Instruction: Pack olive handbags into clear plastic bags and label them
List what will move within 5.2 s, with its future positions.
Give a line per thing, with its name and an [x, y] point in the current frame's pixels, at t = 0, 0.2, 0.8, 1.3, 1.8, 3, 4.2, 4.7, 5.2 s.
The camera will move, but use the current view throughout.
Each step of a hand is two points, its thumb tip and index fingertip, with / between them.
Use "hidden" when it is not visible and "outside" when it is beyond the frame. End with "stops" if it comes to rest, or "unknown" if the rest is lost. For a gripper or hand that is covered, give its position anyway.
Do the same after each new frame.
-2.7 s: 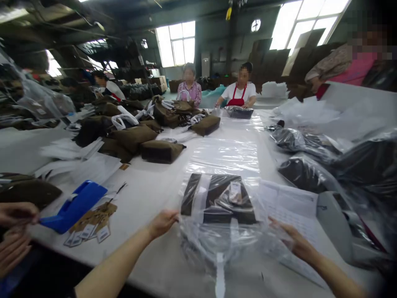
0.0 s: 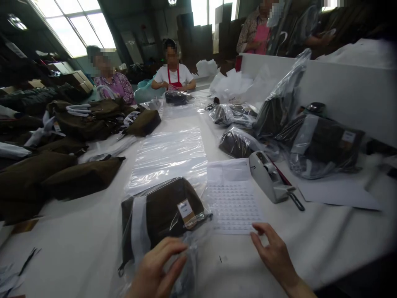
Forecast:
white sheet of labels: [233, 197] [233, 197] [234, 197] [234, 189] [234, 188] [231, 190] [222, 182] [204, 194] [184, 208]
right hand: [257, 235]/[256, 229] [255, 198]/[254, 191] [250, 193]/[249, 191] [247, 195]/[241, 194] [242, 195]/[237, 194] [239, 198]/[233, 200] unknown

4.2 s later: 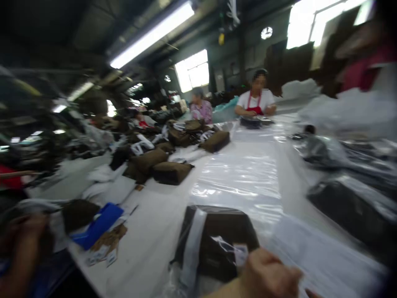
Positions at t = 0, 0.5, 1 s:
white sheet of labels: [323, 261] [284, 258] [252, 256]

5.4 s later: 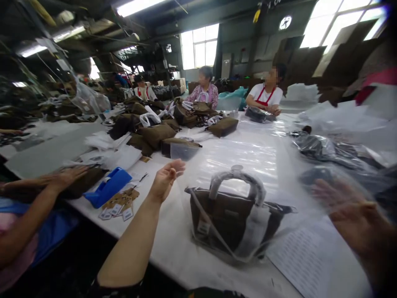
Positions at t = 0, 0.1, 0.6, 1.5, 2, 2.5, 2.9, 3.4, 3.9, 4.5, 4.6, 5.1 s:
olive handbag in clear plastic bag: [233, 222] [231, 219] [239, 165] [224, 205] [230, 204] [232, 203] [229, 198] [232, 196] [227, 198] [232, 194] [231, 195] [231, 198]
piece of clear tape: hidden hidden hidden hidden hidden hidden hidden outside [248, 212] hidden hidden hidden
left hand: [176, 169]/[180, 163] [181, 168]/[184, 166] [181, 159]/[183, 163] [182, 250]/[188, 253] [216, 214]/[217, 215] [229, 222]/[227, 212] [232, 220]/[224, 207] [235, 218]/[222, 202] [228, 217]/[218, 204] [227, 217]/[226, 204] [226, 221]/[226, 209] [246, 287]/[244, 276]
right hand: [349, 195]/[325, 182] [331, 191]/[317, 185] [324, 177]/[319, 181] outside/[225, 287] [227, 286]/outside unknown

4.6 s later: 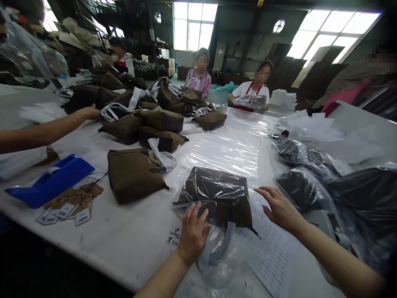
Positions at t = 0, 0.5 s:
left hand: [208, 227]/[209, 213] outside/[222, 286]
right hand: [265, 205]/[255, 192] [264, 262]/[259, 264]

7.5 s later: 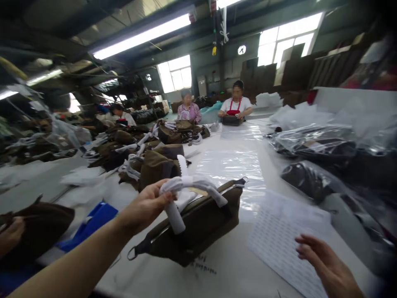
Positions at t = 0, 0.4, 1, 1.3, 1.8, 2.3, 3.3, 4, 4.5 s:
olive handbag with wrapped handles: [194, 228] [242, 285] [239, 287] [233, 292] [226, 268] [227, 270] [221, 257] [227, 237] [227, 226]
left hand: [173, 194]/[176, 192] outside [212, 277]/[220, 269] [209, 262]/[207, 242] [200, 244]/[192, 225] [213, 284]/[201, 249] [218, 253]/[215, 232] [214, 245]/[211, 223] [202, 211]/[204, 205]
right hand: [304, 246]/[301, 237] [290, 262]/[278, 247] [269, 257]/[260, 254] [241, 259]/[232, 245] [243, 241]/[247, 228] [250, 259]/[258, 232] [244, 252]/[234, 237] [247, 253]/[250, 228] [254, 230]/[250, 228]

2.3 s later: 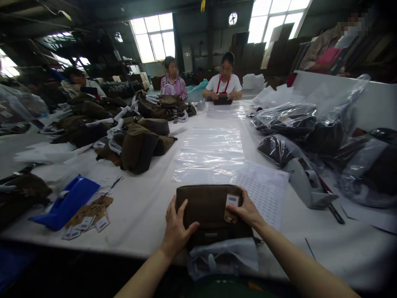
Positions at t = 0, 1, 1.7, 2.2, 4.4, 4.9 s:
olive handbag with wrapped handles: [210, 214] [205, 205] [210, 192] [210, 183] stops
left hand: [199, 224]/[189, 202] [203, 203]/[201, 189] [199, 201]/[197, 184] [188, 174]/[190, 170] [177, 145]/[176, 145] [170, 163]/[169, 161]
right hand: [229, 205]/[236, 187] [223, 201]/[217, 192] [226, 200]/[229, 183] [232, 189]/[229, 188] [243, 142]/[243, 143] [247, 166]/[249, 159]

